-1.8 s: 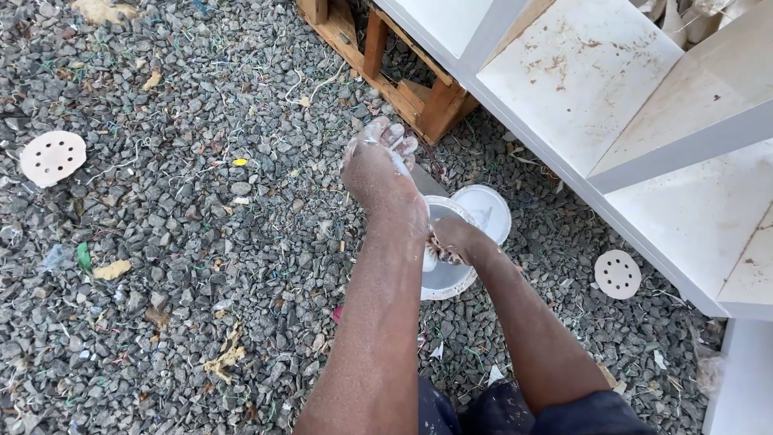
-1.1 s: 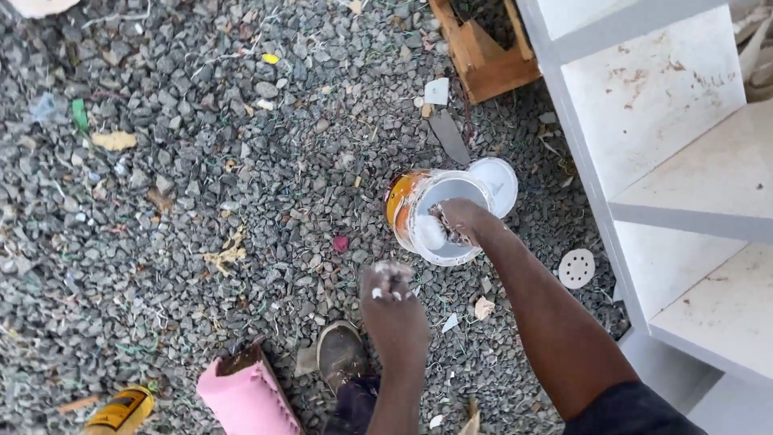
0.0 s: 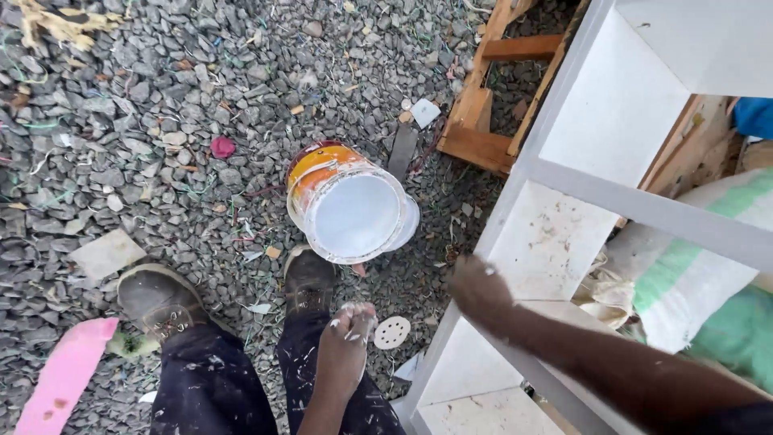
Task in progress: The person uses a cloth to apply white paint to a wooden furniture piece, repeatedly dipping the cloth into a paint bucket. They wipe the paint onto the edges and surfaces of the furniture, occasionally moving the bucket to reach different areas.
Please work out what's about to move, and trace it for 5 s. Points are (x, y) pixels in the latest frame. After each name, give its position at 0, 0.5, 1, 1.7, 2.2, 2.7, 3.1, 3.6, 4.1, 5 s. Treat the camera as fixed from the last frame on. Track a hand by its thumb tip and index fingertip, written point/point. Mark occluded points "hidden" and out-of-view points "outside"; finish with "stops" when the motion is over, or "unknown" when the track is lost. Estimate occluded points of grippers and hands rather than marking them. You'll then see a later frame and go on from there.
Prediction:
paint-soaked white cloth: hidden hidden (420, 352) (357, 194) (355, 210) (351, 224) (339, 236) (401, 246) outside outside
orange bucket of white paint: (348, 207) (348, 207) (348, 207) (348, 207) (348, 207) (355, 201) (348, 208) (363, 186) (428, 332) (484, 429)
left hand: (370, 314)/(380, 316) (379, 292)/(390, 293) (331, 286)/(342, 281) (319, 244)/(314, 232) (302, 228)/(302, 223) (307, 209)/(298, 207) (325, 264)/(321, 247) (343, 250)/(324, 221) outside/(361, 367) outside
right hand: (472, 286)/(469, 276) (477, 286)/(471, 276) (424, 323)/(431, 331) (353, 206)/(356, 203) (374, 204)/(359, 202) (363, 208)/(354, 212) (371, 220)/(351, 206) (425, 227)/(403, 220) outside/(549, 421) outside

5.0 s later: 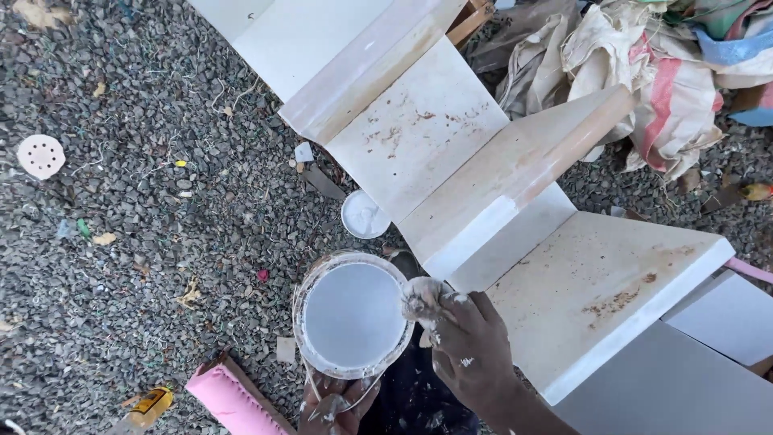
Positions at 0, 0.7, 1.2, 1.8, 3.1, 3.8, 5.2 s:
paint-soaked white cloth: (424, 301) (462, 270) (330, 325) (322, 317) (317, 283) (560, 242) (605, 115)
orange bucket of white paint: (353, 314) (343, 305) (323, 334) (316, 330) (313, 256) stops
left hand: (315, 377)/(322, 359) (332, 386)/(312, 352) (287, 406)/(286, 365) (280, 394)/(284, 357) (302, 306)/(299, 295) (345, 253)/(351, 238) (496, 155)/(505, 147)
right hand: (435, 332)/(435, 302) (461, 293)/(460, 274) (326, 344)/(330, 329) (322, 317)/(323, 307) (316, 263)/(309, 281) (565, 273)/(573, 239) (592, 136)/(588, 132)

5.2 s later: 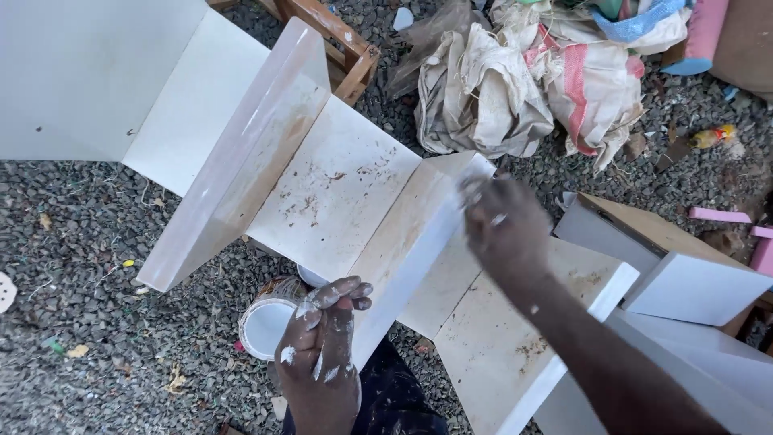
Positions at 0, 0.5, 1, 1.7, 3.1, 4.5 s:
paint-soaked white cloth: (471, 190) (514, 110) (344, 356) (411, 327) (270, 312) (238, 352)
left hand: (332, 305)/(343, 290) (315, 314)/(329, 307) (278, 325)/(273, 315) (276, 382)/(281, 371) (229, 392)/(236, 388) (173, 362)/(175, 339)
right hand: (461, 217)/(461, 207) (530, 126)/(517, 125) (344, 379)/(347, 359) (430, 325)/(428, 316) (268, 318)/(273, 317) (244, 337)/(242, 323)

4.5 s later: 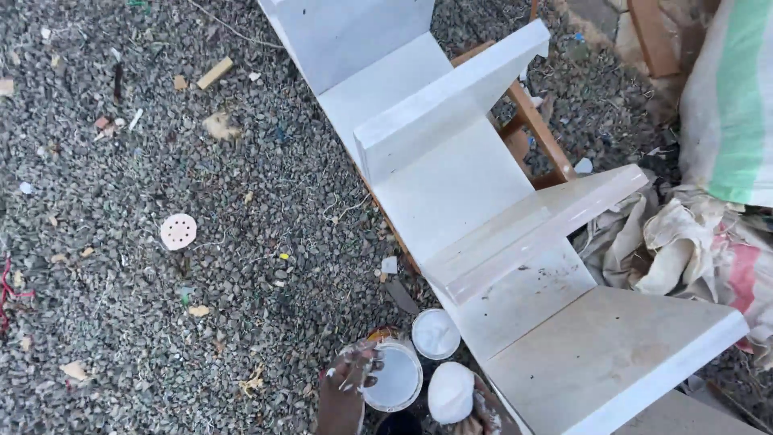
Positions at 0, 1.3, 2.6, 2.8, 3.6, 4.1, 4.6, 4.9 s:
paint-soaked white cloth: (453, 394) (549, 212) (642, 125) (605, 156) (443, 291) (611, 197) (559, 209) (431, 292)
left hand: (362, 374)/(371, 354) (426, 217)/(429, 224) (472, 184)/(471, 185) (442, 216)/(442, 200) (445, 208)/(471, 194) (487, 194)/(486, 201) (493, 172)/(493, 181) (477, 183)/(476, 191)
right hand: (470, 384)/(458, 368) (544, 243)/(542, 213) (651, 136)/(654, 130) (555, 167)/(561, 176) (448, 307)/(458, 292) (610, 224)/(617, 200) (561, 224)/(556, 216) (429, 302)/(434, 290)

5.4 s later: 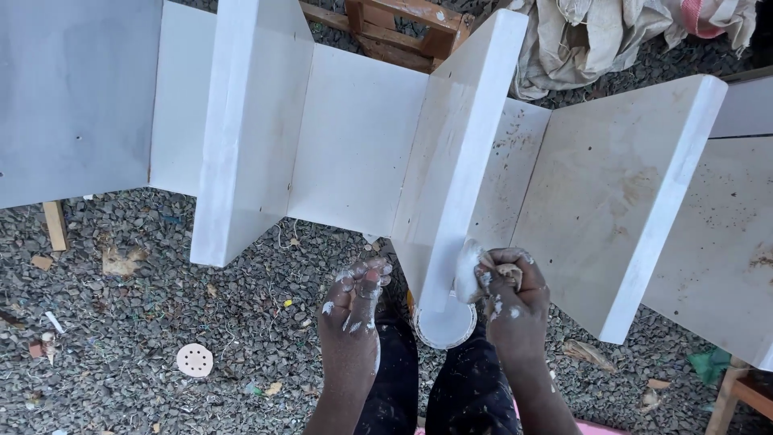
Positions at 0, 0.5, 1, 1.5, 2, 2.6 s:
paint-soaked white cloth: (473, 271) (457, 373) outside (460, 426) (427, 375) (444, 372)
left hand: (353, 296)/(376, 270) (365, 346)/(383, 324) (439, 409)/(446, 409) (406, 395)/(398, 383) (397, 354)/(404, 349) (415, 358)/(411, 339)
right hand: (489, 275)/(489, 267) (475, 379)/(470, 363) outside outside/(489, 425) (440, 389)/(449, 379) (458, 386)/(453, 373)

